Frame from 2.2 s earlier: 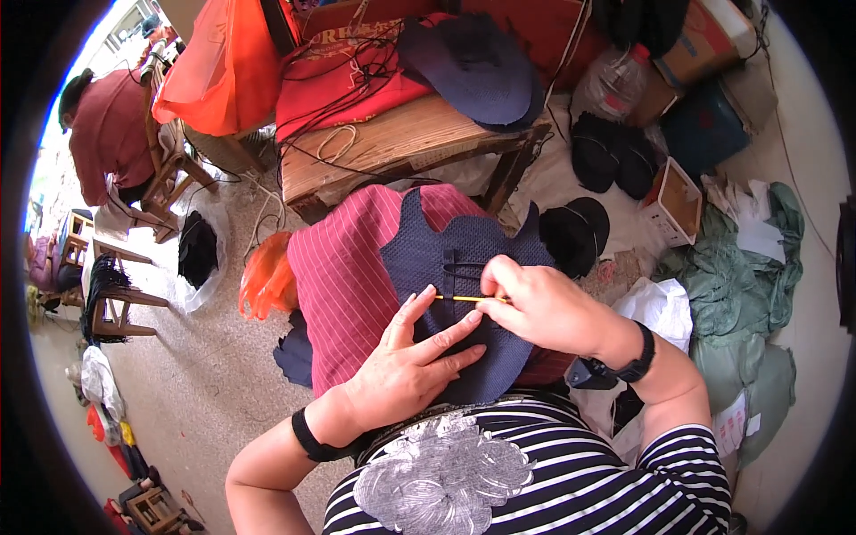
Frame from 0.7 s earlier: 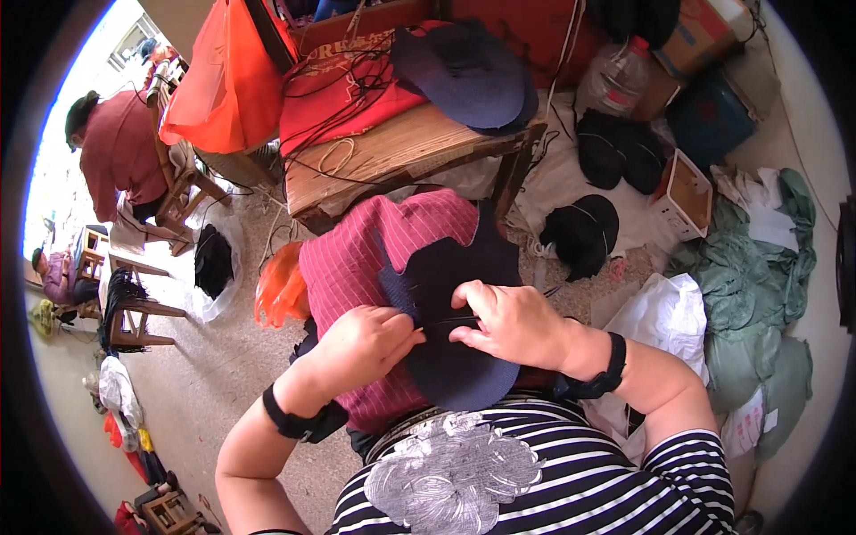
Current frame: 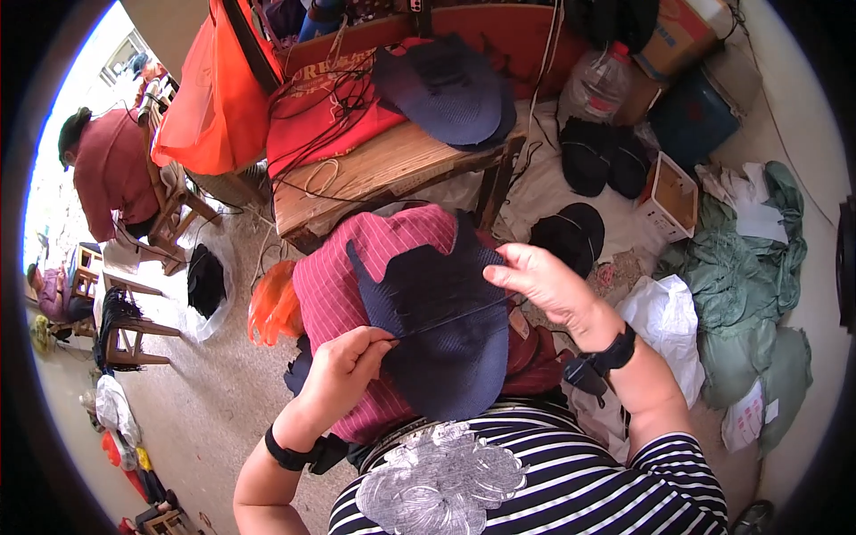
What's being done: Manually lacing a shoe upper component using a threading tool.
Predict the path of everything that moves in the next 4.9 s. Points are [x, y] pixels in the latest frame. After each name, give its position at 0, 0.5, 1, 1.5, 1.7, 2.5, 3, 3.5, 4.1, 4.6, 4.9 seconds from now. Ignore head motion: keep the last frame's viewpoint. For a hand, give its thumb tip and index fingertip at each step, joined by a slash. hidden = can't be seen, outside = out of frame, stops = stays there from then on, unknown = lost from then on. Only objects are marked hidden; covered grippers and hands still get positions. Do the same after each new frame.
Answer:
navy mesh shoe upper: [441, 321] [433, 293] [418, 297] [419, 299] [419, 302] [418, 302] [417, 304] [415, 306] [429, 295] [455, 292] [461, 292]
yellow threading needle: [298, 373] [248, 383] [250, 366] [332, 336] [389, 318] [412, 316] [413, 316] [438, 312] [461, 298] [491, 295] [503, 294]
black shoelace: [441, 318] [406, 295] [394, 293] [396, 294] [391, 294] [395, 290] [394, 293] [395, 295] [423, 295] [446, 289] [458, 289]
left hand: [384, 347]/[390, 343] [236, 334]/[245, 328] [221, 335]/[223, 314] [308, 336]/[315, 316] [357, 323]/[360, 315] [390, 322]/[392, 322] [394, 316]/[396, 319] [413, 316]/[415, 318] [418, 370]/[425, 345] [423, 378]/[445, 344] [423, 376]/[446, 348]
right hand: [485, 270]/[474, 258] [486, 241]/[480, 240] [455, 292]/[443, 271] [459, 297]/[462, 282] [458, 301]/[461, 283] [456, 322]/[452, 291] [456, 324]/[450, 292] [453, 327]/[448, 296] [490, 305]/[484, 286] [519, 295]/[509, 279] [530, 295]/[522, 281]

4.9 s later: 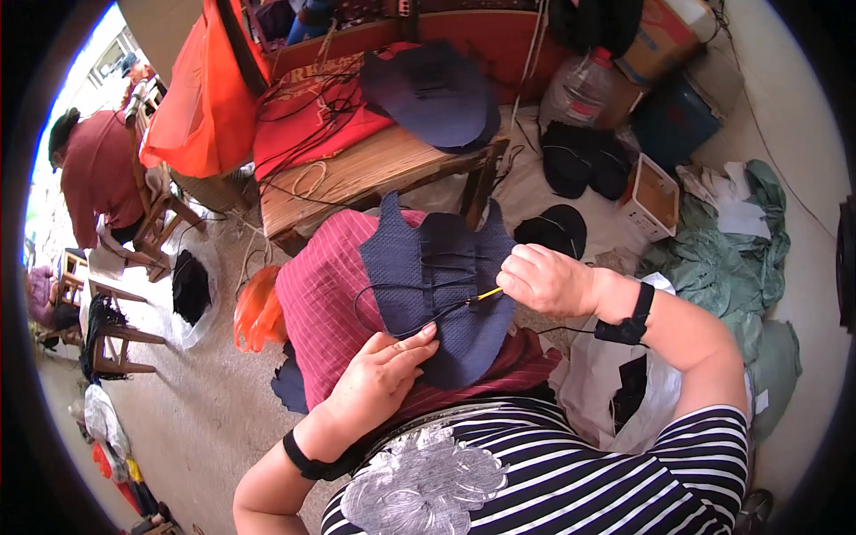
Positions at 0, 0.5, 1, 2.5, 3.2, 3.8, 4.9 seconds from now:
navy mesh shoe upper: [448, 292] [443, 294] [442, 296] [427, 292] [422, 294] stops
yellow threading needle: [490, 293] [534, 249] [502, 233] [479, 251] [376, 313] [381, 322] [388, 320]
black shoelace: [445, 289] [449, 294] [453, 272] [424, 279] [416, 279] stops
left hand: [413, 376]/[435, 347] [410, 378]/[430, 351] [371, 295]/[355, 259] [385, 343]/[392, 309] [371, 340]/[399, 334] [376, 343]/[378, 331] [374, 337]/[374, 326]
right hand: [516, 293]/[508, 280] [556, 256]/[557, 249] [536, 206]/[522, 211] [480, 258]/[468, 248] [433, 316]/[429, 300] [470, 343]/[472, 333] [447, 315]/[434, 293]

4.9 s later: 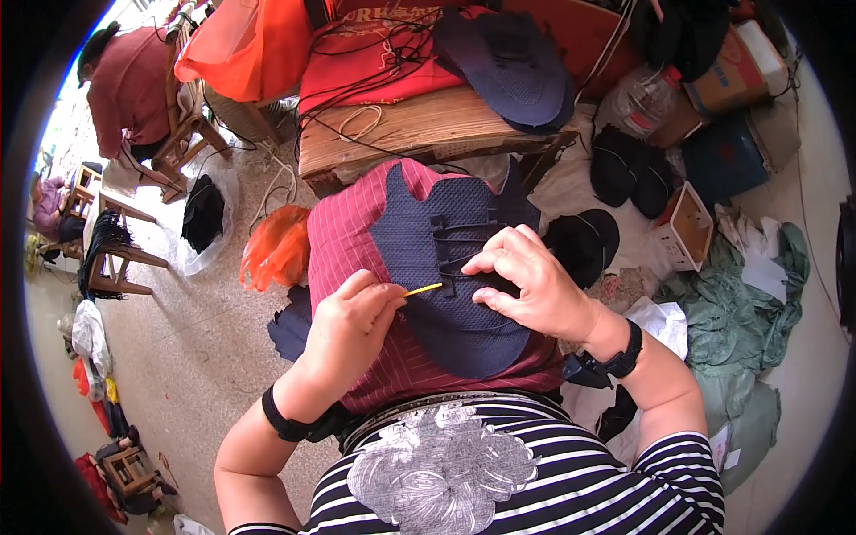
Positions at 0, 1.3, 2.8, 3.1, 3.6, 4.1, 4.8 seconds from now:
yellow threading needle: [419, 290] [425, 290] [480, 273] [481, 272] [470, 281] [498, 253] [593, 218]
black shoelace: [459, 254] [459, 252] [464, 257] [463, 260] [463, 263] [475, 270] [479, 258]
left hand: [400, 306]/[402, 293] [410, 303]/[412, 294] [432, 290]/[436, 280] [436, 301]/[431, 279] [454, 310]/[438, 280] [455, 297]/[431, 282] [457, 301]/[432, 286]
right hand: [483, 298]/[476, 272] [476, 298]/[469, 274] [486, 274]/[506, 265] [509, 263]/[529, 271] [480, 277]/[518, 280] [529, 248]/[534, 266] [541, 213]/[535, 210]

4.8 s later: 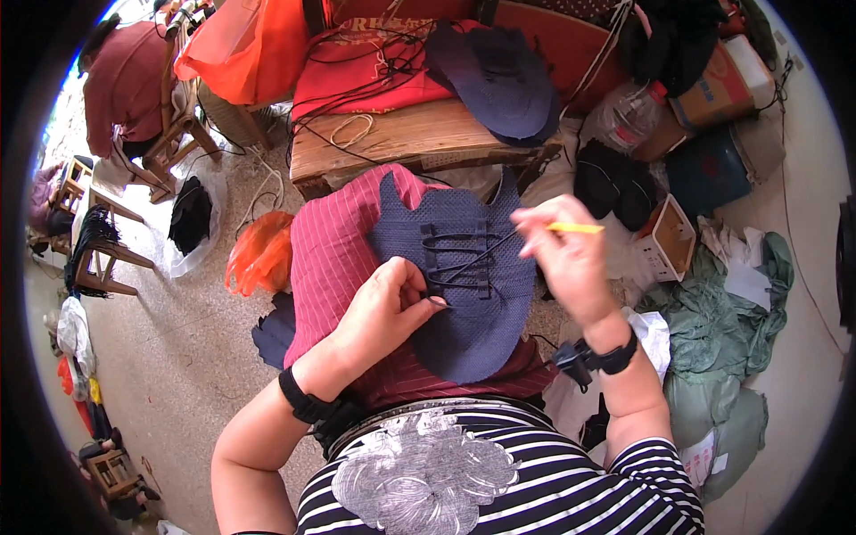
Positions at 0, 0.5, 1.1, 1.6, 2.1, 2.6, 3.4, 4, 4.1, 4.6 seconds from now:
navy mesh shoe upper: [459, 278] [457, 278] [456, 276] [452, 274] [449, 275] [448, 280] [441, 281] stops
yellow threading needle: [574, 227] [590, 229] [566, 218] [506, 268] [456, 274] [449, 271] [411, 290] [387, 231] [356, 222] [385, 248]
black shoelace: [463, 265] [463, 265] [451, 263] [445, 255] [445, 253] [445, 258] [450, 274] [452, 266] [449, 263] [443, 270]
left hand: [440, 307]/[417, 293] [436, 308]/[415, 291] [424, 329]/[440, 279] [438, 334]/[468, 280] [437, 336]/[468, 283] [428, 301]/[442, 262] [387, 312]/[367, 313] [410, 253]/[422, 239] [381, 241]/[395, 228] [378, 278]/[385, 258]
right hand: [524, 222]/[518, 220] [559, 218]/[557, 208] [546, 243]/[548, 222] [536, 276]/[531, 268] [495, 280]/[500, 277] [480, 275]/[485, 274] [466, 261]/[485, 271] [473, 283]/[481, 274] [478, 277]/[482, 273] [462, 263]/[477, 266]

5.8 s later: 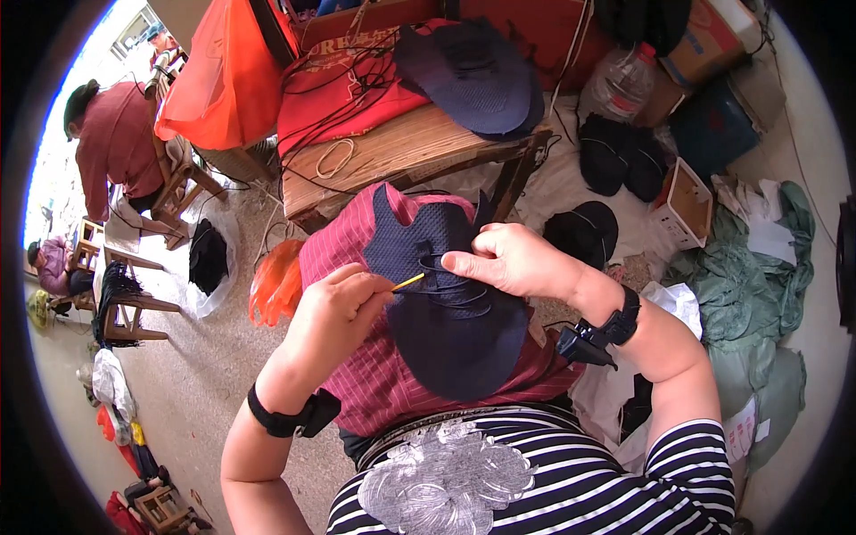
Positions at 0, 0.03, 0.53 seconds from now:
yellow threading needle: [405, 284] [405, 284] [431, 273]
left hand: [388, 298]/[387, 288] [387, 298]/[386, 289] [410, 290]/[398, 289]

